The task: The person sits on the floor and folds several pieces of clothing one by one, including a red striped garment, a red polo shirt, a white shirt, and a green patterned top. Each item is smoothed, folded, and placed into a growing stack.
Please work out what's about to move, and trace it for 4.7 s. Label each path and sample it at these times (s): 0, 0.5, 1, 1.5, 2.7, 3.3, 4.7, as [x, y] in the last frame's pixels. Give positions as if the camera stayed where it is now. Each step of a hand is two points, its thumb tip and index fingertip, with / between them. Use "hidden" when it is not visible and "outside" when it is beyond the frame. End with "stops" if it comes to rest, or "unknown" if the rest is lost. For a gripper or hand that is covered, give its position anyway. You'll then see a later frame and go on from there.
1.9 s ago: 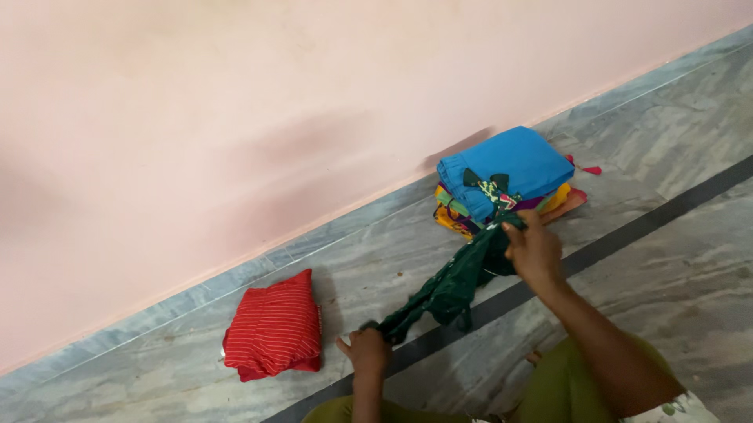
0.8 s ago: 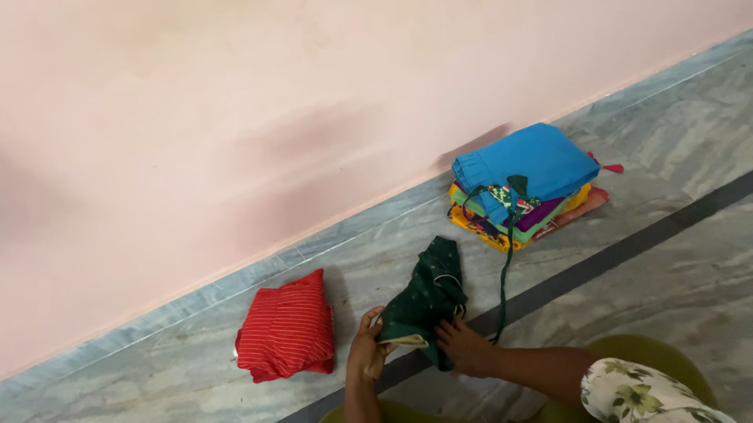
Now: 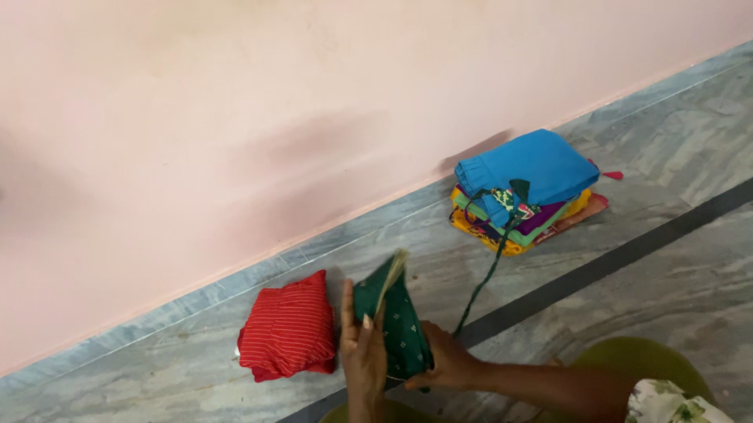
dark green patterned blouse: [394, 323] [361, 359] [418, 314] [439, 299] [393, 266] [414, 291] [437, 314]
left hand: [369, 315]/[348, 281] [326, 367]/[272, 352] [382, 323]/[383, 305] [415, 309]/[421, 307] [335, 309]/[335, 297] [362, 305]/[363, 299] [426, 327]/[420, 318]
right hand: [410, 385]/[409, 328] [429, 396]/[426, 396] [469, 284]/[466, 277] [487, 252]/[473, 238] [482, 249]/[461, 237] [465, 337]/[462, 331] [476, 322]/[467, 298]

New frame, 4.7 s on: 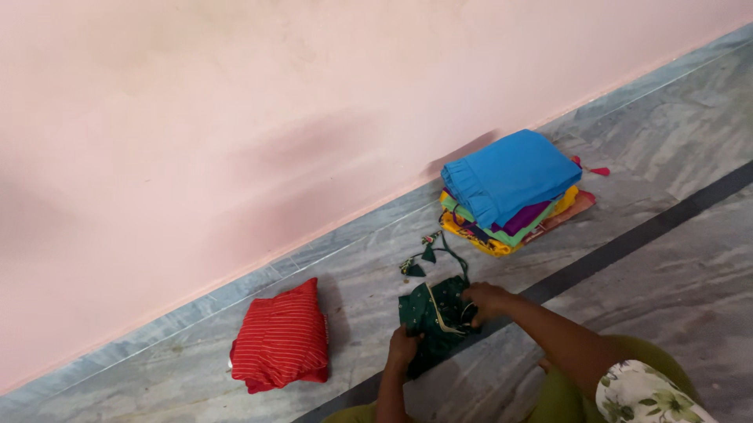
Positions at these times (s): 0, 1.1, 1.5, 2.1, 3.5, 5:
dark green patterned blouse: [435, 317] [425, 317] [429, 321] [427, 332] [426, 332] [442, 347]
left hand: [424, 331]/[418, 323] [401, 315]/[400, 323] [438, 361]/[435, 351] [442, 391]/[440, 371] [442, 375]/[426, 358] [424, 342]/[396, 335]
right hand: [474, 324]/[464, 300] [546, 271]/[557, 265] [523, 243]/[519, 235] [451, 343]/[441, 343] [460, 366]/[437, 328] [436, 308]/[429, 287]

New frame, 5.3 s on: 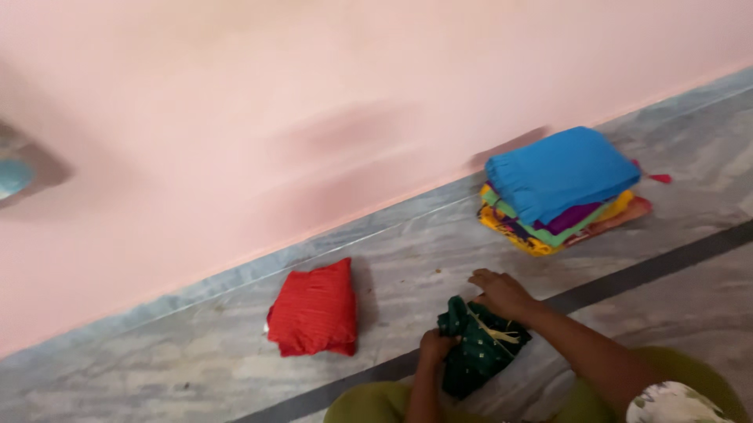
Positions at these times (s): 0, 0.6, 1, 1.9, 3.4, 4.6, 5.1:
dark green patterned blouse: [480, 345] [281, 300] [305, 315] stops
blue ruffled petticoat: [562, 173] [562, 173] [562, 173] [561, 175] [443, 319] [451, 285] [450, 284]
left hand: [462, 336]/[453, 333] [299, 316]/[288, 308] [326, 327]/[315, 317] [424, 317]/[422, 301] [458, 356]/[441, 315] [422, 310]/[398, 306] [438, 315]/[433, 318]
right hand: [478, 301]/[471, 280] [484, 282]/[482, 264] [487, 286]/[485, 269] [556, 204]/[553, 213] [488, 296]/[489, 285] [520, 226]/[531, 217] [481, 310]/[502, 311]

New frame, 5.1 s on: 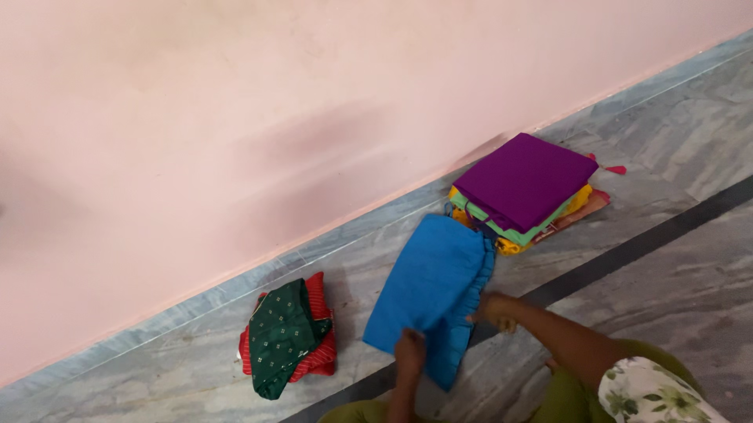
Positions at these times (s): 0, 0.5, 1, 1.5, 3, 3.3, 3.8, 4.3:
blue ruffled petticoat: [432, 294] [404, 306] [442, 310] [440, 316] [447, 312] [441, 311] [421, 330] [453, 356]
left hand: [421, 327]/[417, 331] [332, 336]/[334, 337] [358, 339]/[339, 331] [432, 337]/[424, 326] [450, 358]/[428, 325] [420, 346]/[412, 327] [311, 365]/[328, 353] [260, 382]/[268, 362]
right hand: [463, 318]/[484, 318] [456, 333]/[457, 304] [510, 278]/[516, 280] [458, 303]/[458, 292] [455, 344]/[437, 337] [448, 346]/[438, 314] [498, 330]/[527, 310] [643, 240]/[634, 234]

